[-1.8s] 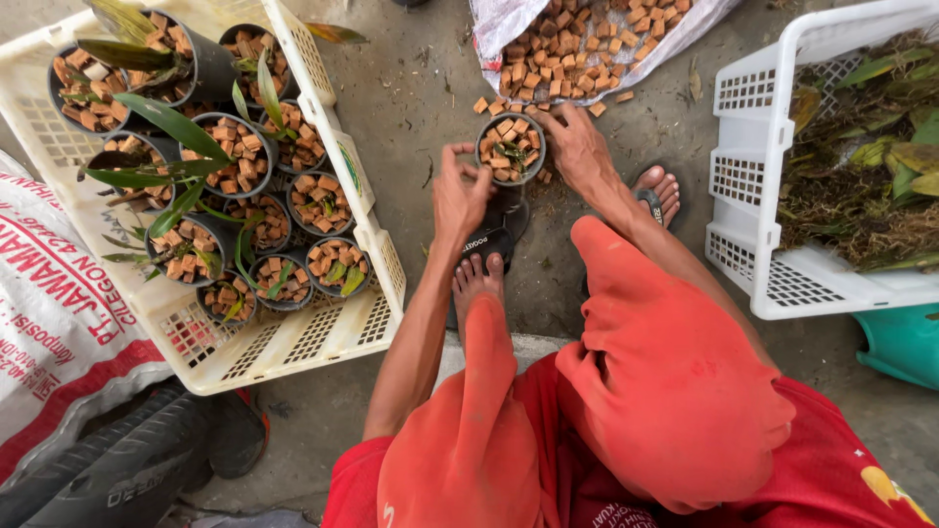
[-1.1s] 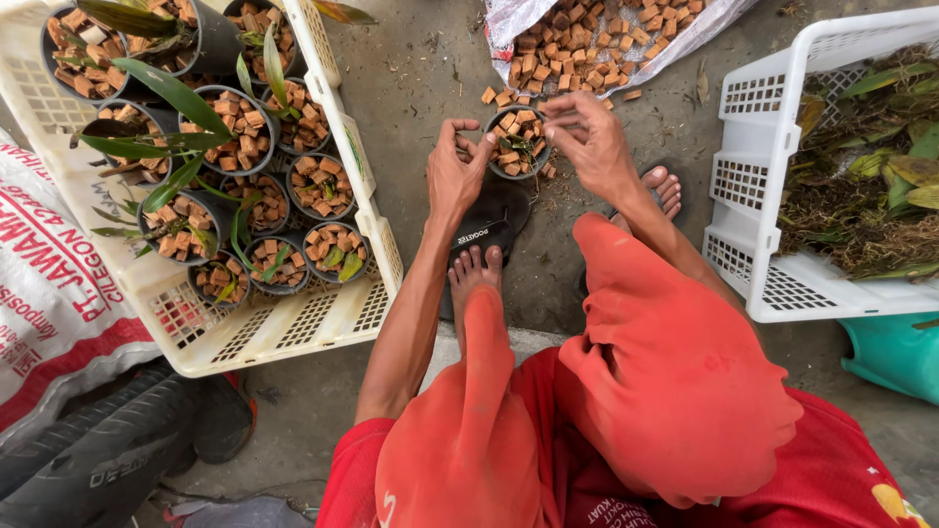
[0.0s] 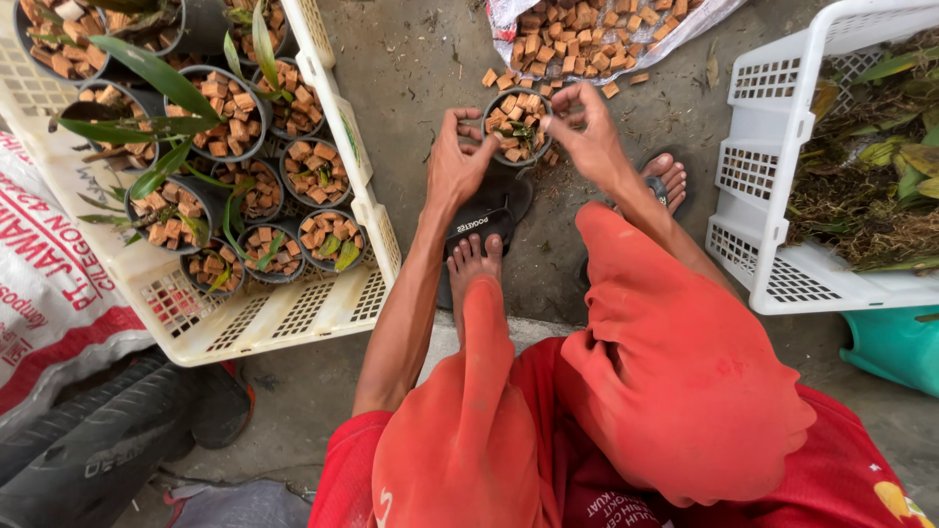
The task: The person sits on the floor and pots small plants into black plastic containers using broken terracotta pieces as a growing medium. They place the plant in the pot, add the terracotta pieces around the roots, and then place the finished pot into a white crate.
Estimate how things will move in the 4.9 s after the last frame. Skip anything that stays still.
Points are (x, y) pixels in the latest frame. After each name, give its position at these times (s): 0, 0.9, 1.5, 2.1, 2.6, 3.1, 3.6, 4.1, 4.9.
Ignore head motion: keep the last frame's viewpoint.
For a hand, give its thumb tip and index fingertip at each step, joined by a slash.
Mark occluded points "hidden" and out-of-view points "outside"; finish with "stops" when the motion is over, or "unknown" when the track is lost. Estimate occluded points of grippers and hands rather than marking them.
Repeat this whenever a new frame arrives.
black pot with tiny seedling and terracotta pieces: (518, 128) (352, 206) (225, 204) (226, 196) (238, 171) stops
black plastic pot: hidden hidden outside outside outside outside outside (566, 25) (507, 77)
left hand: (498, 137)/(474, 115) (334, 257)/(304, 229) (240, 247)/(220, 241) (238, 241)/(234, 235) (380, 205)/(379, 223) (521, 76)/(503, 64) outside outside (490, 86)/(470, 68)
right hand: (541, 119)/(555, 100) (552, 157)/(541, 158) (555, 173)/(547, 173) (561, 175)/(551, 175) (631, 143)/(625, 142) (902, 113)/(891, 116) (901, 118)/(921, 113) (620, 7)/outside outside

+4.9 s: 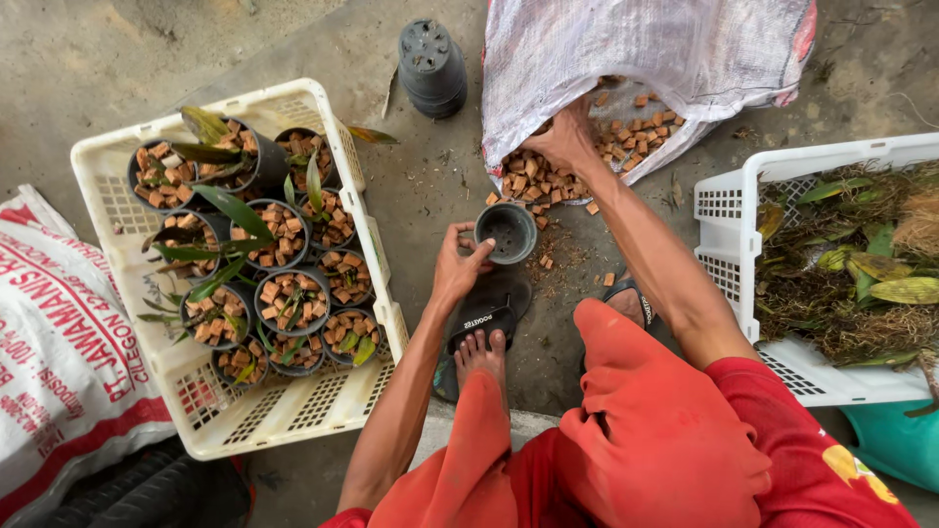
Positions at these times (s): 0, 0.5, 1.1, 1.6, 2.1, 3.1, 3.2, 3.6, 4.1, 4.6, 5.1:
black plastic pot: (505, 233) (519, 226) (512, 230) (439, 209) (459, 212) (517, 217) (512, 208) stops
left hand: (490, 242)/(475, 227) (502, 230)/(490, 222) (491, 236)/(479, 221) (422, 231)/(408, 222) (446, 234)/(431, 222) (507, 243)/(491, 235) (520, 253)/(512, 261) (559, 267)/(551, 270) (592, 266)/(582, 255) (619, 280)/(606, 266) (619, 280)/(605, 266)
right hand: (509, 141)/(536, 87) (535, 148)/(552, 113) (526, 206)/(516, 206) (512, 233)/(496, 217) (493, 258)/(469, 239) (532, 244)/(525, 221) (561, 242)/(556, 223) (810, 272)/(828, 265) (768, 318)/(785, 291) outside (893, 303)/outside

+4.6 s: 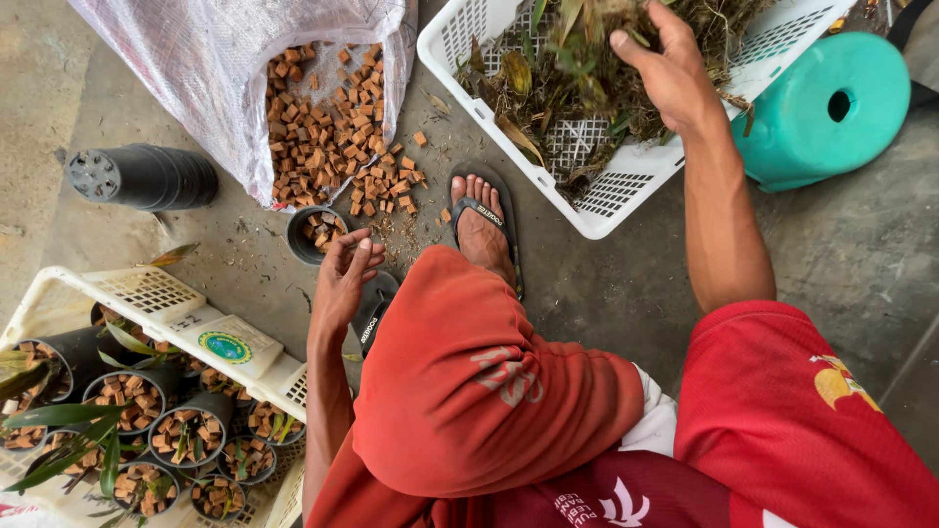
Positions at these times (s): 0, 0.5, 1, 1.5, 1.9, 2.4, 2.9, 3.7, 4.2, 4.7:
small green-leaved plant with roots: hidden hidden (595, 11) (519, 30) (397, 88) (383, 97) (388, 116) (235, 189) (221, 232) (160, 138)
left hand: (365, 240)/(368, 233) (364, 241)/(366, 234) (354, 213)/(357, 203) (414, 135)/(414, 116) (399, 99)/(392, 62) (382, 105)/(387, 90) (390, 126)/(389, 116) (290, 222)/(255, 190) (250, 269)/(236, 247) (189, 163)/(159, 130)
right hand: (613, 42)/(617, 4) (583, 83)/(604, 26) (632, 14)/outside (562, 20)/(544, 2) (461, 69)/(433, 54) (534, 90)/(533, 57) (429, 110)/(432, 102) (370, 235)/(366, 202) (364, 437)/(343, 407) (150, 191)/(136, 152)

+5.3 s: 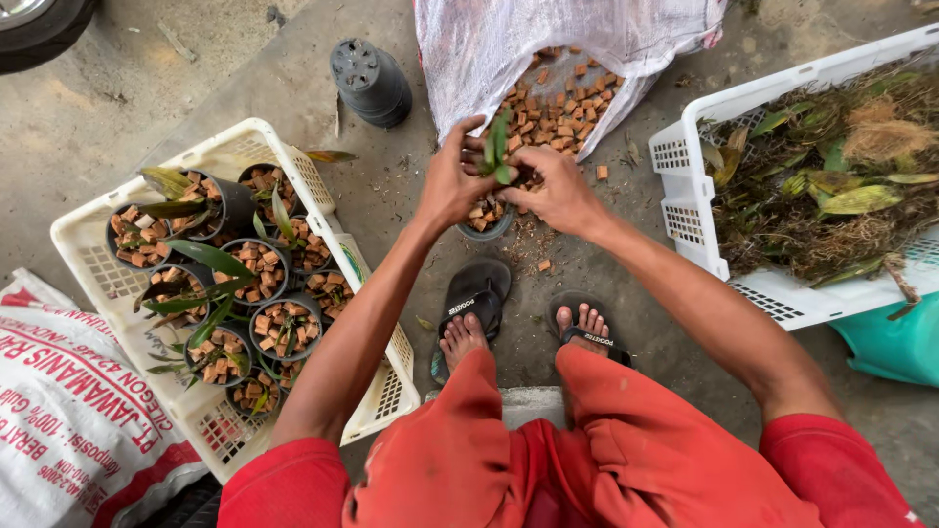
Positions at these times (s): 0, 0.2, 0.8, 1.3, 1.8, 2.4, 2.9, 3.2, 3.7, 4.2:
small green-leaved plant with roots: (497, 158) (467, 179) (469, 208) (482, 210) (475, 212) (487, 223) (494, 214) (492, 217) (489, 211) (486, 208)
left hand: (515, 177)/(487, 124) (490, 191)/(464, 174) (486, 215)/(467, 200) (487, 227)/(468, 208) (483, 221)/(455, 202) (478, 230)/(464, 220) (482, 217)/(473, 202) (483, 228)/(456, 200) (466, 212)/(454, 200) (490, 235)/(482, 194)
right hand: (505, 193)/(512, 176) (525, 164)/(528, 149) (545, 210)/(577, 185) (530, 205)/(529, 181) (525, 183)/(521, 180) (511, 210)/(511, 201) (521, 220)/(516, 210) (532, 191)/(527, 186) (533, 174)/(538, 135) (558, 161)/(533, 139)

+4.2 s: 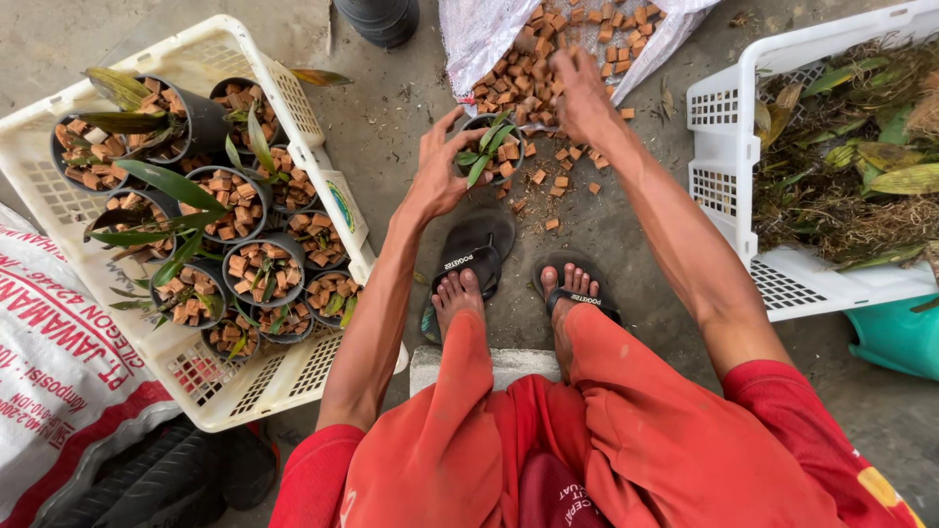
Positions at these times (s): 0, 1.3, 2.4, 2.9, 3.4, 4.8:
right hand: (574, 100)/(549, 70) (509, 116)/(504, 92) (530, 131)/(501, 111) (512, 160)/(515, 147) (509, 154)/(510, 142) (533, 162)/(527, 152)

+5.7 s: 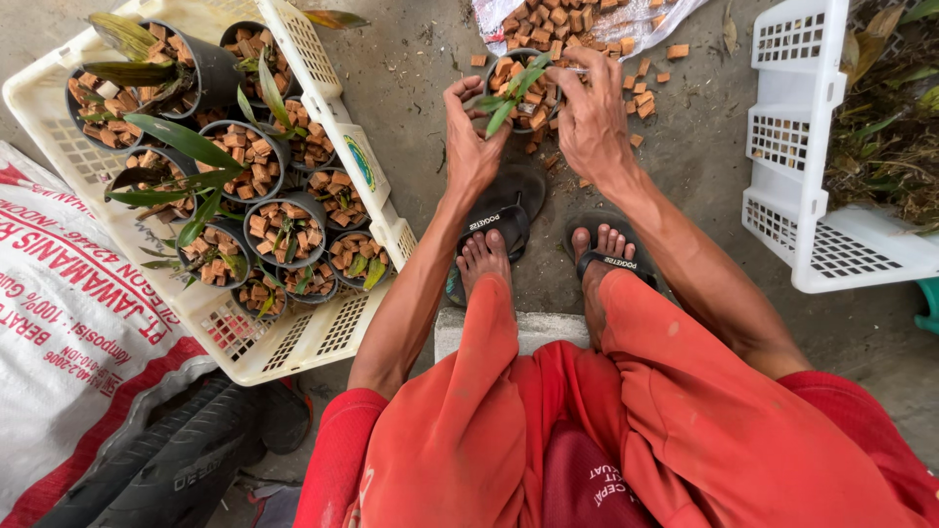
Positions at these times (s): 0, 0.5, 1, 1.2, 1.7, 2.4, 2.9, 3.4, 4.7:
black plastic pot: (521, 91) (524, 92) (524, 88) (522, 90) (524, 90) (519, 87) (515, 89) (514, 89) (233, 349)
small green-leaved plant with roots: (514, 92) (516, 89) (515, 90) (515, 89) (517, 88) (511, 82) (506, 78) (503, 76) (217, 360)
left hand: (512, 116)/(476, 82) (530, 111)/(480, 75) (512, 115)/(478, 92) (502, 122)/(481, 96) (509, 116)/(480, 98) (484, 106)/(477, 98) (483, 80)/(483, 62) (485, 78)/(469, 70) (235, 390)/(223, 377)
right hand: (575, 100)/(554, 74) (579, 115)/(553, 90) (528, 136)/(543, 117) (551, 102)/(560, 98) (561, 73)/(569, 79) (538, 73)/(539, 62) (549, 78)/(539, 60) (550, 69)/(560, 71) (459, 297)/(452, 292)

